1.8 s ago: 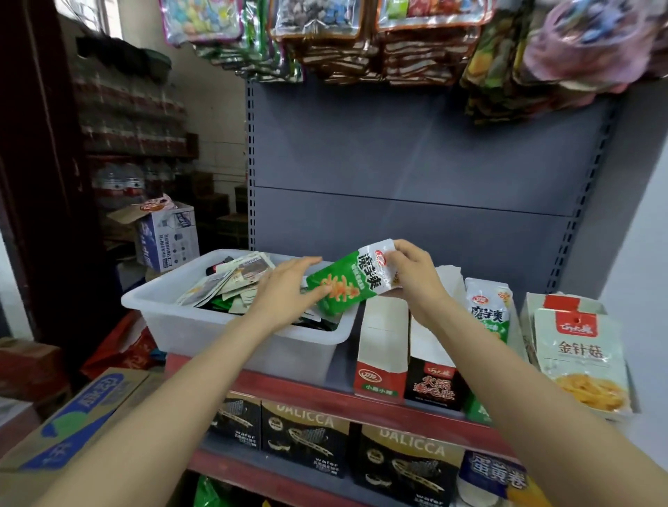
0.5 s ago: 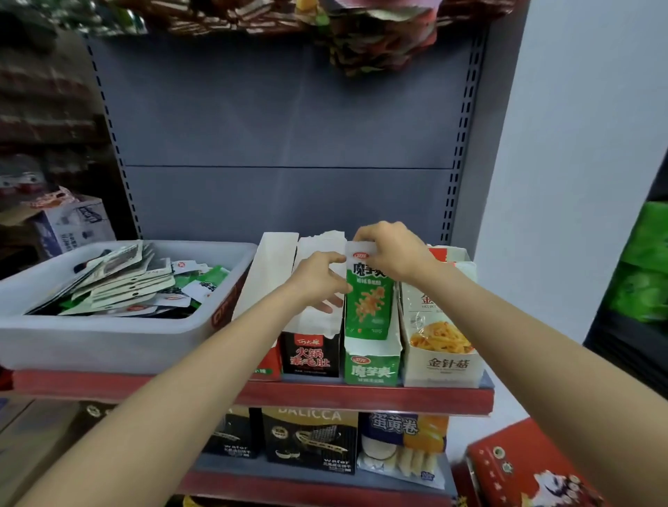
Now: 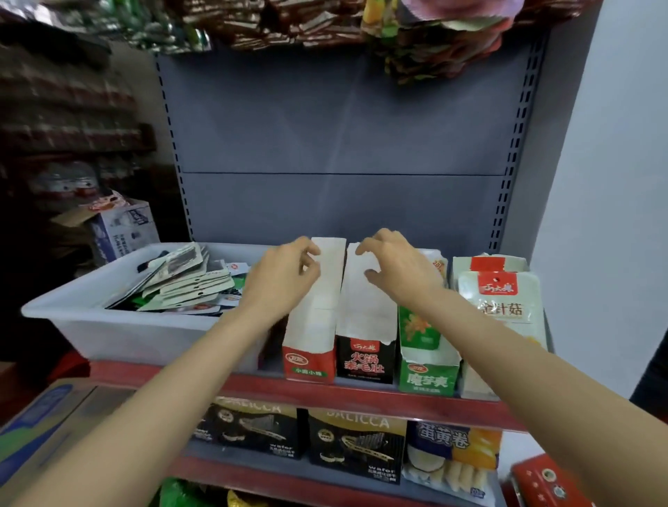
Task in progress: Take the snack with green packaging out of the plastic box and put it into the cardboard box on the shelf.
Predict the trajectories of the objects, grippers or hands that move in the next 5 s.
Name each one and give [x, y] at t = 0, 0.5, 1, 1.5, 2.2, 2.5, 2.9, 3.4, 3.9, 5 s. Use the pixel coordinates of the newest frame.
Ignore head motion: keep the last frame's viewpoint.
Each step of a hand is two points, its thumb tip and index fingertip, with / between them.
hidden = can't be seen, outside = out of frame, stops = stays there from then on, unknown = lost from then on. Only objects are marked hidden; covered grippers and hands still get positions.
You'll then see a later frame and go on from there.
black hotpot snack packet: hidden hidden hidden [250, 274] [255, 251] [286, 249] [388, 222] [398, 228] [373, 259] [366, 288]
left hand: [313, 261]/[318, 252] [217, 312]/[221, 272] [193, 293]/[198, 265] [201, 289]/[194, 268] [235, 260]/[229, 261] [272, 251]/[272, 254] [349, 247]/[350, 238] [368, 280]/[361, 257] [348, 284]/[342, 262] [348, 281]/[343, 264]
right hand: [370, 265]/[357, 243] [232, 314]/[245, 282] [248, 289]/[250, 275] [274, 260]/[260, 252] [299, 218]/[290, 225] [312, 277]/[291, 203] [384, 223]/[379, 218] [407, 196]/[407, 202] [372, 233]/[371, 230] [371, 256]/[360, 240]

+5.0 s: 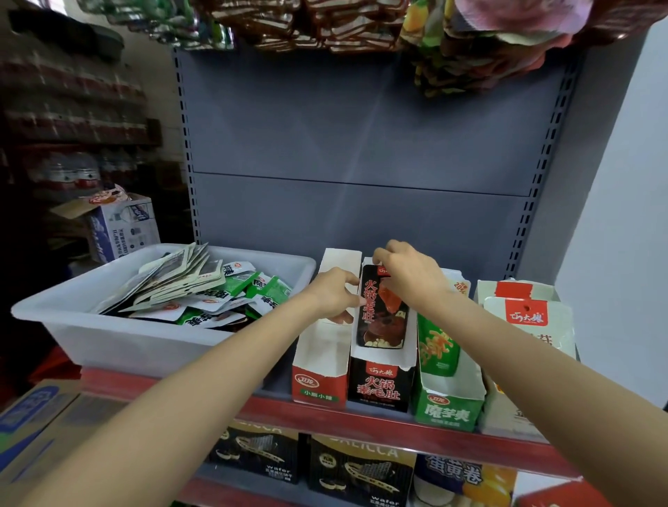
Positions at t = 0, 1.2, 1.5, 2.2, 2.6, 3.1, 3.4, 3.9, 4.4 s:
black hotpot snack packet: hidden hidden hidden hidden hidden [248, 325] [246, 298] [238, 264] [252, 283]
left hand: [364, 298]/[358, 279] [219, 311]/[220, 275] [229, 318]/[219, 276] [217, 297]/[224, 275] [217, 299]/[223, 275] [218, 299]/[222, 274] [224, 298]/[220, 276] [254, 287]/[253, 287] [255, 263]/[258, 272]
right hand: [389, 272]/[378, 255] [247, 330]/[252, 295] [242, 335]/[250, 294] [275, 290]/[257, 296] [225, 331]/[253, 323] [237, 317]/[256, 314] [253, 267]/[267, 289] [260, 238]/[251, 264] [287, 242]/[289, 237]

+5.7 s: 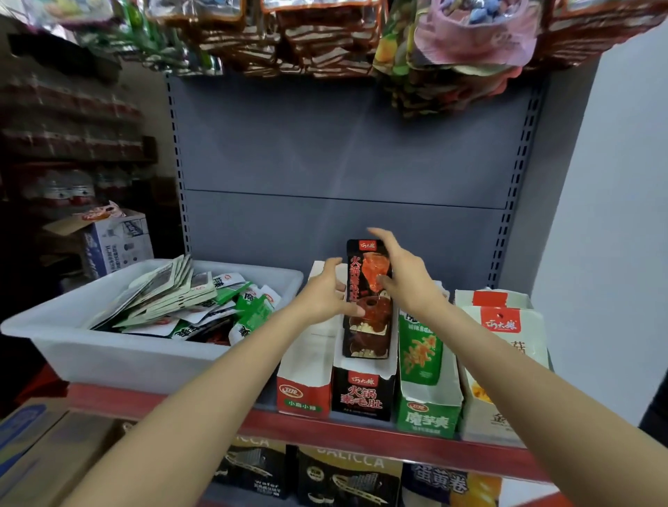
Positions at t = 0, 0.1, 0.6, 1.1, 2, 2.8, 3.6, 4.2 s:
black hotpot snack packet: [367, 299] [366, 302] [367, 320] stops
green konjac snack packet: [254, 312] [254, 312] [254, 312] [254, 312] [232, 304] [328, 277] [427, 336] [410, 341]
left hand: [367, 312]/[343, 258] [364, 316]/[346, 263] [360, 326]/[345, 278] [355, 310]/[341, 275] [216, 319]/[207, 281] [304, 297]/[291, 280] [397, 313]/[398, 297] [325, 287]/[330, 280]
right hand: [381, 274]/[369, 230] [376, 278]/[361, 242] [379, 285]/[366, 276] [366, 289]/[357, 269] [254, 271]/[242, 278] [371, 266]/[368, 254] [439, 287]/[421, 283] [363, 295]/[354, 283]

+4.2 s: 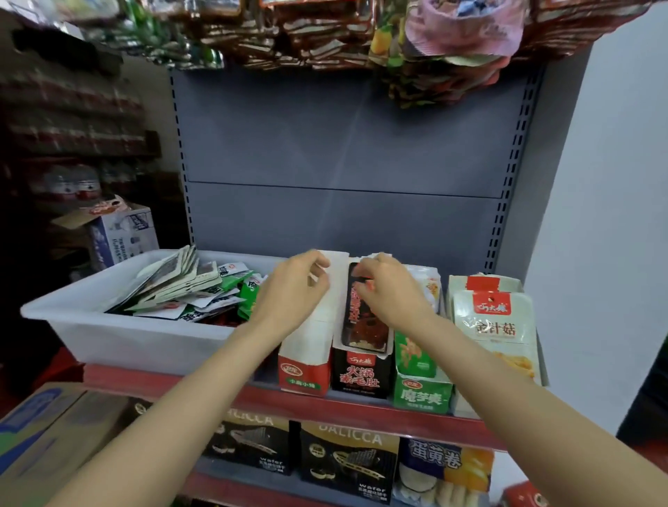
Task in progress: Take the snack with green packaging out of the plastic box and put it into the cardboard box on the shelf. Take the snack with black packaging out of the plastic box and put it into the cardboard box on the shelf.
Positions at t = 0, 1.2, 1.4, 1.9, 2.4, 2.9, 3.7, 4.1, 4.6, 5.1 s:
pale enoki mushroom packet: hidden [241, 291] [243, 291] [280, 261] [413, 280] [481, 304] [467, 320] [494, 322] [494, 322] hidden
left hand: [324, 272]/[329, 266] [196, 301]/[198, 292] [207, 311]/[207, 299] [232, 241]/[226, 264] [410, 294]/[401, 253] [490, 320]/[483, 244] [475, 326]/[479, 271] [266, 289]/[272, 281] [177, 299]/[165, 264] [175, 298]/[172, 266]
right hand: [360, 280]/[353, 269] [243, 281]/[236, 287] [240, 302]/[242, 303] [284, 254]/[281, 253] [458, 250]/[449, 251] [516, 320]/[547, 251] [493, 329]/[493, 277] [313, 300]/[309, 277] [205, 286]/[207, 260] [217, 277]/[212, 284]

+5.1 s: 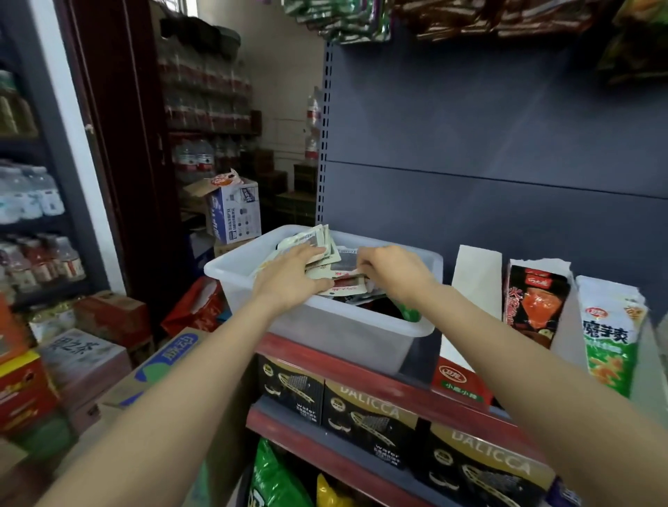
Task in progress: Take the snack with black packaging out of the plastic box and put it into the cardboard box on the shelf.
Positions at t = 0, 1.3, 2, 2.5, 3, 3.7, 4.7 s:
pale enoki mushroom packet: [347, 280] outside outside outside outside outside outside
pale enoki mushroom packet: hidden hidden hidden hidden hidden [345, 271] [542, 256]
left hand: [331, 277]/[325, 245] outside outside outside outside [307, 273]/[292, 248] [460, 252]/[445, 224]
right hand: [371, 261]/[367, 268] outside outside outside outside [363, 284]/[362, 248] [562, 265]/[562, 271]

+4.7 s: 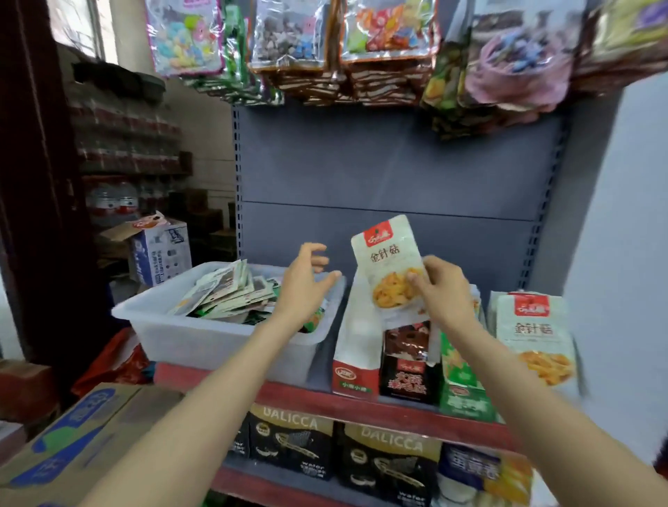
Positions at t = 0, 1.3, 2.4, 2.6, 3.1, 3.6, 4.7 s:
pale enoki mushroom packet: [391, 268] [589, 240] [530, 295] [538, 301] [545, 300] hidden hidden
left hand: [339, 271]/[327, 250] [524, 350]/[511, 300] [520, 324]/[539, 310] [522, 325]/[534, 306] [527, 316]/[535, 286] [304, 300]/[312, 293] [290, 266]/[293, 249]
right hand: [409, 273]/[410, 278] [596, 250]/[600, 240] [555, 292]/[549, 301] [571, 318]/[557, 320] [582, 285]/[566, 285] [362, 289]/[351, 282] [306, 281]/[302, 284]

